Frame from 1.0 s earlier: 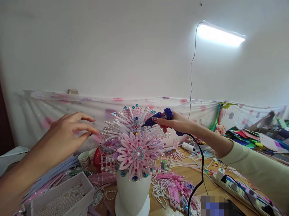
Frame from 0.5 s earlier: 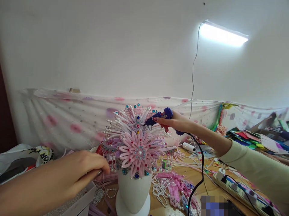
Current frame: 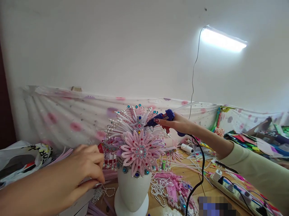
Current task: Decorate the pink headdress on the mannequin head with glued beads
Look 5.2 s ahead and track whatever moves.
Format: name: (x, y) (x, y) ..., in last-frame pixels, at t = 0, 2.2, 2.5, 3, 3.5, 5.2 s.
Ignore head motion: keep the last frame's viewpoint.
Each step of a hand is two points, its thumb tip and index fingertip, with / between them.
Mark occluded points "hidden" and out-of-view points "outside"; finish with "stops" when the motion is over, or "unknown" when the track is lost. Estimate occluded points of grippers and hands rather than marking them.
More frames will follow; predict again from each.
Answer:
blue hot glue gun: (163, 118) outside outside outside outside outside
right hand: (153, 121)/(163, 129) outside outside outside outside outside

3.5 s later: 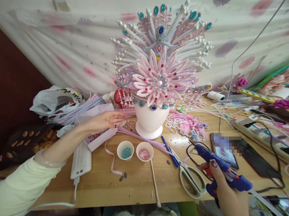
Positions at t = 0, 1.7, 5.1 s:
blue hot glue gun: (220, 168) (190, 158) hidden
left hand: (119, 130)/(128, 117) (118, 133)/(121, 135) (174, 38)/(191, 32)
right hand: (207, 158)/(204, 168) (192, 152)/(190, 161) unknown

